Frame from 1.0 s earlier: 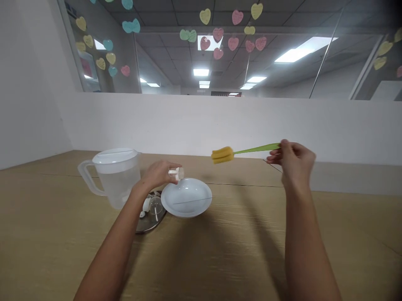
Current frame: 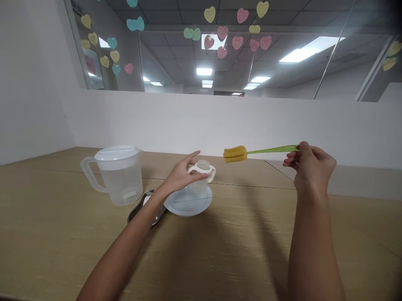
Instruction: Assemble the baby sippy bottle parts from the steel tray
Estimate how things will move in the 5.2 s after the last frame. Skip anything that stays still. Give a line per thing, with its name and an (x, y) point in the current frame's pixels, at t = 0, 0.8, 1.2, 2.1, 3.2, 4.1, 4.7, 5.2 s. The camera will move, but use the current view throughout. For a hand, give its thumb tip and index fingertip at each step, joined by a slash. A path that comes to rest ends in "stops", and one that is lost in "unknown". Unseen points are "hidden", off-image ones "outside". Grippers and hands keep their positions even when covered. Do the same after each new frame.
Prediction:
clear baby bottle with white handles: (200, 176) (231, 220) (230, 220) (229, 223) stops
yellow sponge brush with green handle: (261, 151) (248, 162) (230, 177) (224, 196) (217, 193) stops
thin wire straw brush: (191, 199) (191, 199) (191, 199) (191, 199) (191, 199) (194, 199) (213, 166) (210, 161)
clear straw with disc and white weight: (145, 209) (145, 209) (145, 209) (145, 209) hidden (145, 199) (168, 169) (186, 170)
white screw collar ring: (147, 200) (147, 200) (147, 200) (147, 200) hidden (147, 219) (142, 214) (142, 214)
left hand: (208, 175)/(200, 151) (240, 236)/(235, 212) (240, 236)/(236, 211) (162, 182)/(162, 182) (160, 189)/(157, 187) (150, 190)/(154, 183) (165, 167)/(170, 161) (182, 171)/(191, 165)
right hand: (299, 146)/(295, 149) (276, 153)/(274, 157) (246, 170)/(247, 172) (239, 207)/(241, 207) (210, 193)/(220, 197) (211, 198)/(217, 201) (230, 161)/(230, 165) (231, 152)/(228, 155)

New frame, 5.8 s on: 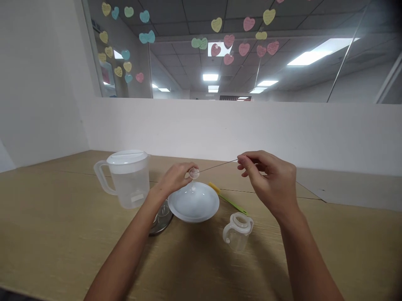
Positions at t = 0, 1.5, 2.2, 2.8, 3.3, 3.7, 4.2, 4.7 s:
thin wire straw brush: (219, 165) (214, 166) (215, 166) (210, 171) (208, 178) stops
clear straw with disc and white weight: (194, 176) (190, 175) (189, 174) (192, 176) (197, 182) (202, 184) stops
left hand: (190, 177)/(198, 171) (185, 176)/(195, 169) (184, 175)/(194, 169) (187, 177)/(198, 171) (192, 183)/(204, 181) (199, 185)/(203, 188) (196, 187)/(201, 188) (196, 185)/(202, 186)
right hand: (242, 161)/(238, 164) (238, 163)/(237, 167) (238, 163)/(238, 168) (226, 171)/(225, 177) (217, 175)/(217, 181) (215, 175)/(214, 182) (210, 175)/(210, 182) (210, 174)/(212, 180)

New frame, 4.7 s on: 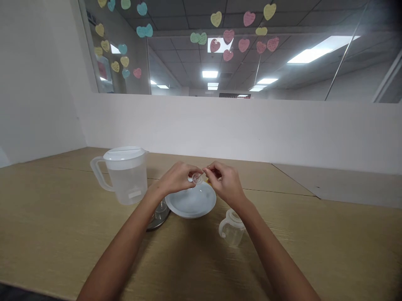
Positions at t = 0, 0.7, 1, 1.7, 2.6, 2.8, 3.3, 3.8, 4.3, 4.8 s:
thin wire straw brush: (202, 176) (201, 176) (204, 174) (244, 161) (215, 170) (212, 174) (209, 174) stops
clear straw with disc and white weight: (198, 179) (198, 178) (201, 177) (192, 170) (189, 170) (188, 170) (188, 171) (193, 174) stops
left hand: (192, 181)/(199, 182) (195, 181)/(198, 184) (198, 180)/(204, 181) (188, 171)/(198, 166) (185, 172)/(196, 165) (185, 172)/(195, 166) (186, 172)/(196, 166) (189, 176)/(201, 171) stops
right hand: (206, 170)/(208, 176) (207, 172)/(206, 179) (215, 169)/(212, 177) (273, 162)/(269, 171) (233, 166)/(234, 180) (229, 170)/(231, 186) (224, 173)/(228, 189) (222, 167)/(226, 179) (219, 169)/(228, 183) (216, 171)/(227, 183)

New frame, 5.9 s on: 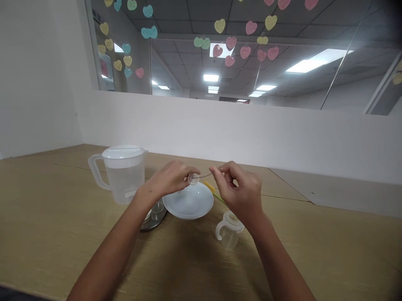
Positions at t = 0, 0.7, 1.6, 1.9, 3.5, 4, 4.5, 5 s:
thin wire straw brush: (206, 175) (201, 176) (195, 176) (204, 173) hidden (251, 163) (245, 170) (233, 171)
clear straw with disc and white weight: (193, 179) (194, 179) (192, 179) (199, 177) (198, 170) (202, 165) (201, 169) (201, 170)
left hand: (189, 179)/(198, 181) (189, 180)/(197, 184) (189, 181)/(207, 161) (197, 182)/(209, 164) (196, 172)/(201, 163) (202, 170)/(202, 167) stops
right hand: (213, 170)/(221, 181) (208, 171)/(211, 182) (198, 176)/(200, 184) (210, 168)/(209, 177) unknown

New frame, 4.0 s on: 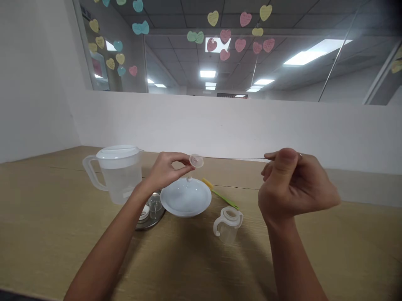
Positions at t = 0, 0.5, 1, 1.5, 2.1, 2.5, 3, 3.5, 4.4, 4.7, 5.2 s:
thin wire straw brush: (242, 159) (236, 166) (223, 167) (219, 172) (215, 173) (217, 173) (207, 175) (203, 173) (209, 170) (210, 170) (212, 170)
clear straw with disc and white weight: (195, 163) (195, 166) (195, 168) (197, 173) (199, 177) (201, 178) (201, 178) (199, 176) (199, 183) stops
left hand: (195, 167)/(196, 164) (193, 167)/(196, 167) (193, 167)/(197, 167) (196, 172)/(200, 173) (197, 177)/(202, 178) (199, 180)/(204, 181) (198, 179)/(202, 184) (197, 180)/(202, 183) (203, 185)/(206, 183) stops
right hand: (284, 151)/(262, 166) (273, 163)/(253, 172) (245, 167)/(239, 171) (239, 169)/(233, 178) (231, 165)/(228, 176) (232, 164)/(230, 173) (214, 168)/(213, 179) (207, 165)/(210, 179) (214, 157)/(213, 167) (217, 157)/(216, 166) (219, 156)/(218, 165)

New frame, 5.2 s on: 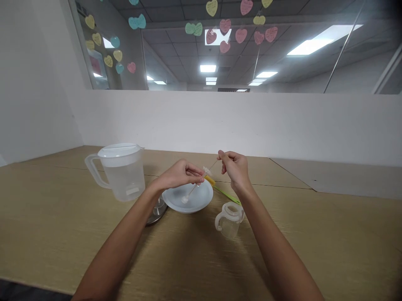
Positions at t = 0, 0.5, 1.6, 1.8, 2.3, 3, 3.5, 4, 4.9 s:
thin wire straw brush: (212, 166) (213, 165) (217, 165) (218, 165) (221, 164) (225, 165) (300, 153) (262, 155) hidden
clear straw with disc and white weight: (202, 179) (202, 179) (204, 177) (205, 177) (206, 177) (206, 178) (197, 168) (188, 157) (220, 176)
left hand: (205, 182)/(208, 179) (205, 183)/(207, 178) (205, 183)/(207, 180) (205, 183)/(207, 180) (205, 184)/(207, 181) (204, 185)/(207, 181) (198, 173)/(199, 170) (194, 159)/(191, 158) (223, 178)/(221, 173)
right hand: (219, 151)/(218, 160) (220, 151)/(219, 160) (225, 150)/(224, 158) (226, 149)/(225, 158) (231, 148)/(230, 156) (238, 147)/(238, 155) (326, 155)/(331, 163) (266, 150)/(265, 153) unknown

